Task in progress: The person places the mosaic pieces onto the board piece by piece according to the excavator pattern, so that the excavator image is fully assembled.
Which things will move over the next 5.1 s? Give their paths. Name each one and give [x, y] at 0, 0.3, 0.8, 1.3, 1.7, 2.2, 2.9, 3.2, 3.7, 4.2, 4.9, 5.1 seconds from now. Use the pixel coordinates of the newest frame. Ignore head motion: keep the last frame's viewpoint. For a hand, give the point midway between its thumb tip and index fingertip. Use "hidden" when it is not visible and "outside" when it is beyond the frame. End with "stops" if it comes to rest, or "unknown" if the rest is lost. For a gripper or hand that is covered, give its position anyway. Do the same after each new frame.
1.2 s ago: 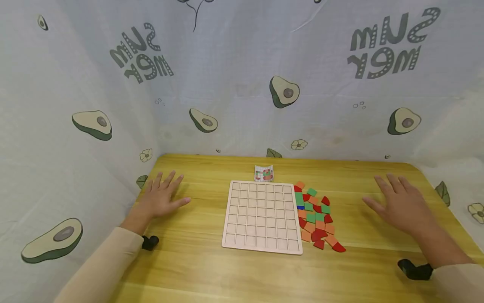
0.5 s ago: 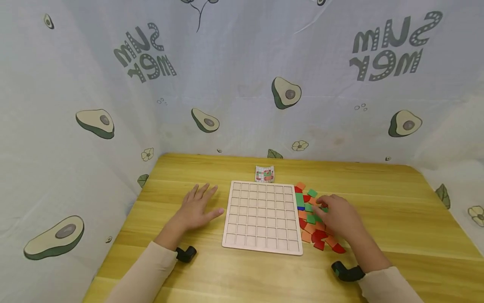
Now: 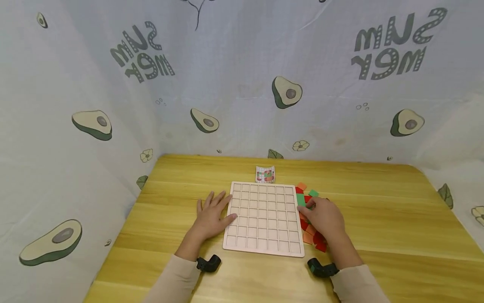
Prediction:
blue quarter-circle tile: hidden hidden hidden [310, 205] [310, 205] [309, 205] [310, 206] [310, 207] [310, 205] [294, 206] stops
right hand: [313, 211] [314, 210] [318, 210] [317, 209] [317, 208] [317, 209] [317, 209] [317, 210] [318, 209] [303, 211] [300, 208] [300, 208]

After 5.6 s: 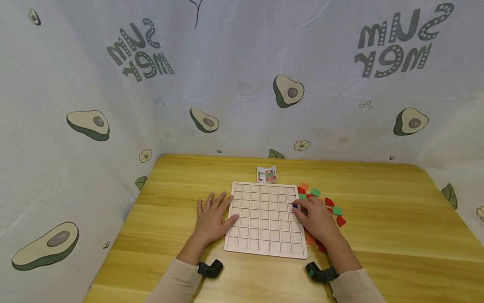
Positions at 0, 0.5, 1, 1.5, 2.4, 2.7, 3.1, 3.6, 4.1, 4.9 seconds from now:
orange square tile: [306, 215] [306, 215] [309, 214] [299, 216] [294, 216] stops
red quarter-circle tile: [306, 226] [306, 226] [306, 226] [306, 226] [306, 226] [306, 226] [306, 226] [306, 226] [310, 214] [309, 213]
right hand: [302, 209] [314, 212] [317, 219] [308, 221] [304, 220] [308, 219] [322, 214] [327, 217] [319, 221] [320, 220]

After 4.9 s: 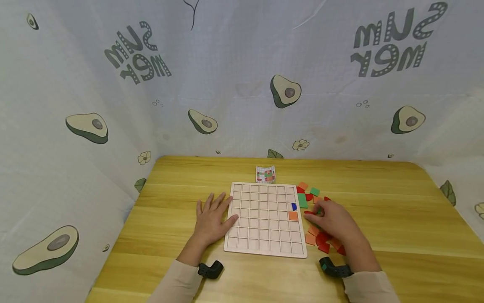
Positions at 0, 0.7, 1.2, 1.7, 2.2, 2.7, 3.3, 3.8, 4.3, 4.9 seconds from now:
red quarter-circle tile: [309, 213] [301, 219] [294, 223] stops
red quarter-circle tile: hidden hidden [328, 209] [327, 209] [327, 208] [328, 208] [329, 208] [331, 209] [305, 218] [294, 234]
right hand: [319, 219] [311, 225] [303, 230] [309, 227] [338, 210] [337, 212] [336, 213] [337, 213] [311, 223] [302, 236]

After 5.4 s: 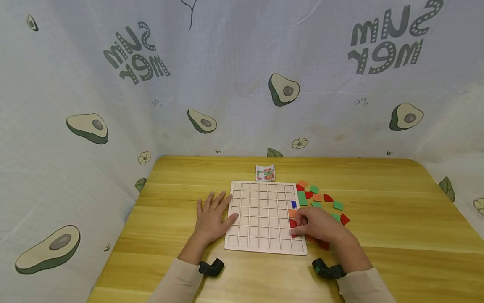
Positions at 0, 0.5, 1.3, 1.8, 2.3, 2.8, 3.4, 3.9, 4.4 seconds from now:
orange square tile: hidden hidden [315, 225] [311, 222] [287, 233] stops
orange square tile: [310, 236] [310, 236] [310, 236] [310, 236] [310, 236] [310, 235] [310, 234] [310, 230] [302, 226]
right hand: [304, 232] [308, 222] [325, 231] [321, 229] [298, 237] [295, 237] [316, 238] [320, 235] [311, 232]

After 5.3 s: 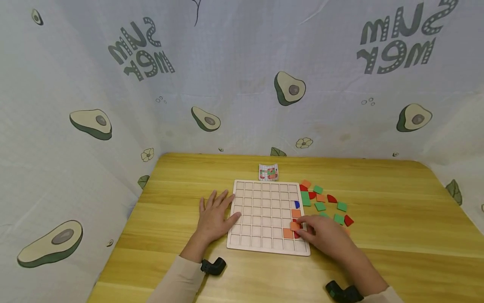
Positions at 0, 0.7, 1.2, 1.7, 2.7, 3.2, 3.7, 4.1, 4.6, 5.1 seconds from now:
green square tile: [320, 206] [320, 206] [320, 206] [320, 206] [320, 206] [316, 208] [315, 209] [314, 210] [313, 209] [300, 210]
right hand: [306, 230] [298, 227] [297, 226] [300, 224] [329, 208] [329, 213] [329, 214] [328, 216] [325, 214] [311, 215]

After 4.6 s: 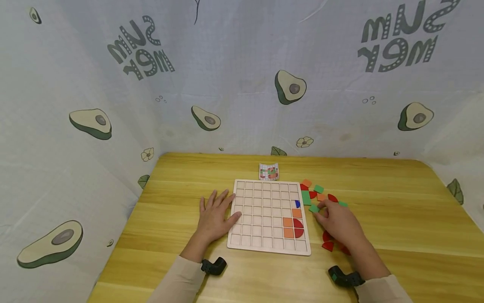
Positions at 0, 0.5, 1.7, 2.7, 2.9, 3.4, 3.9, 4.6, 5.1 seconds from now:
green square tile: [314, 209] [300, 210] [286, 212] stops
right hand: [326, 214] [311, 215] [299, 223] [300, 221] [300, 221] [304, 215] [326, 193] [320, 184] [323, 185]

